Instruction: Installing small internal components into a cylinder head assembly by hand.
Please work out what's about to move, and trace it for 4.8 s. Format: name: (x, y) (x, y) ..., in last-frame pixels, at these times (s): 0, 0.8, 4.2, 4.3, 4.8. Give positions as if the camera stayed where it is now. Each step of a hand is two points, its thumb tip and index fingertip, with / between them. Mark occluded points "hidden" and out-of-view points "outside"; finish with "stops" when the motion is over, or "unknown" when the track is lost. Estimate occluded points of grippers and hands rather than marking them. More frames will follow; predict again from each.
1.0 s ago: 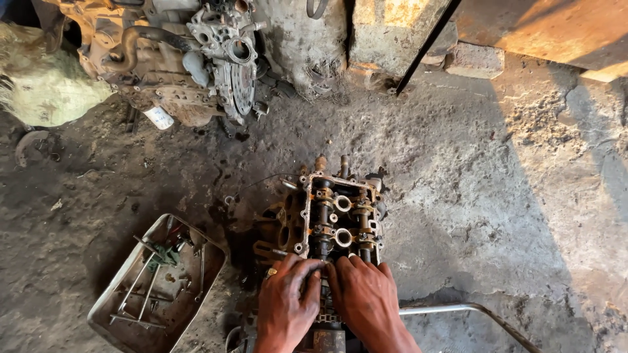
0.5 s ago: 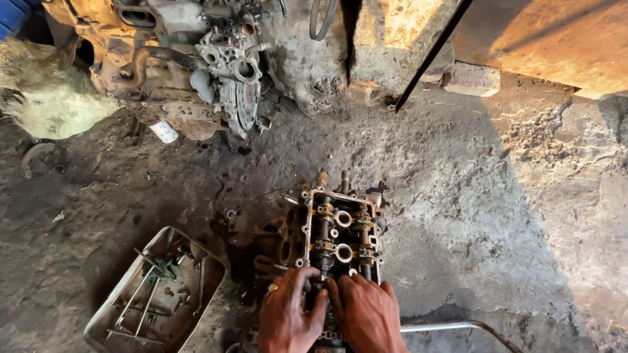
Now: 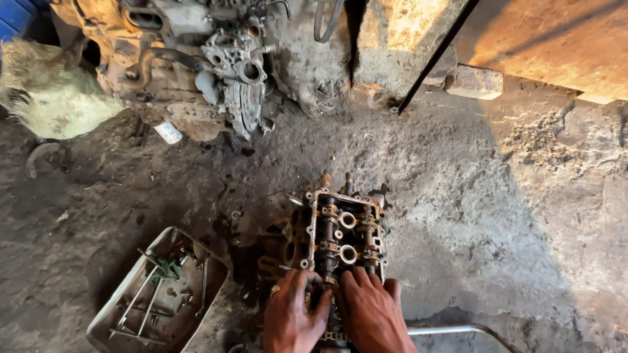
left hand: (332, 291)/(320, 278) (332, 292)/(322, 278) outside outside (155, 316)/(161, 317)
right hand: (335, 290)/(346, 296) (337, 290)/(349, 290) (197, 336)/(192, 322) (191, 331)/(183, 321) (178, 313)/(172, 311)

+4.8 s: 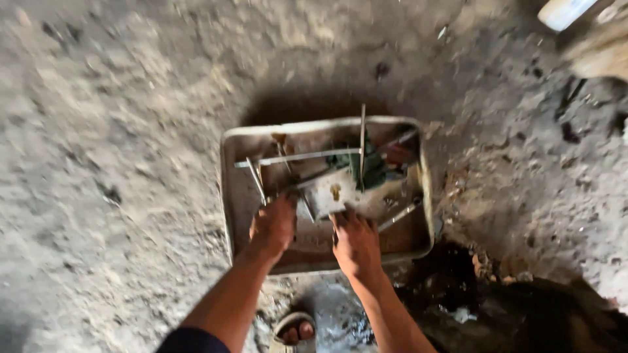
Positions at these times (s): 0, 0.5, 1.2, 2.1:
long steel T-handle socket wrench: (312, 155) (312, 155) (312, 155) (312, 171)
left hand: (301, 198)/(300, 203) (303, 221)/(297, 211) (289, 196)/(295, 216) (271, 233)/(264, 229)
right hand: (335, 230)/(331, 220) (326, 231)/(329, 226) (330, 184)/(335, 175) (359, 159)/(366, 145)

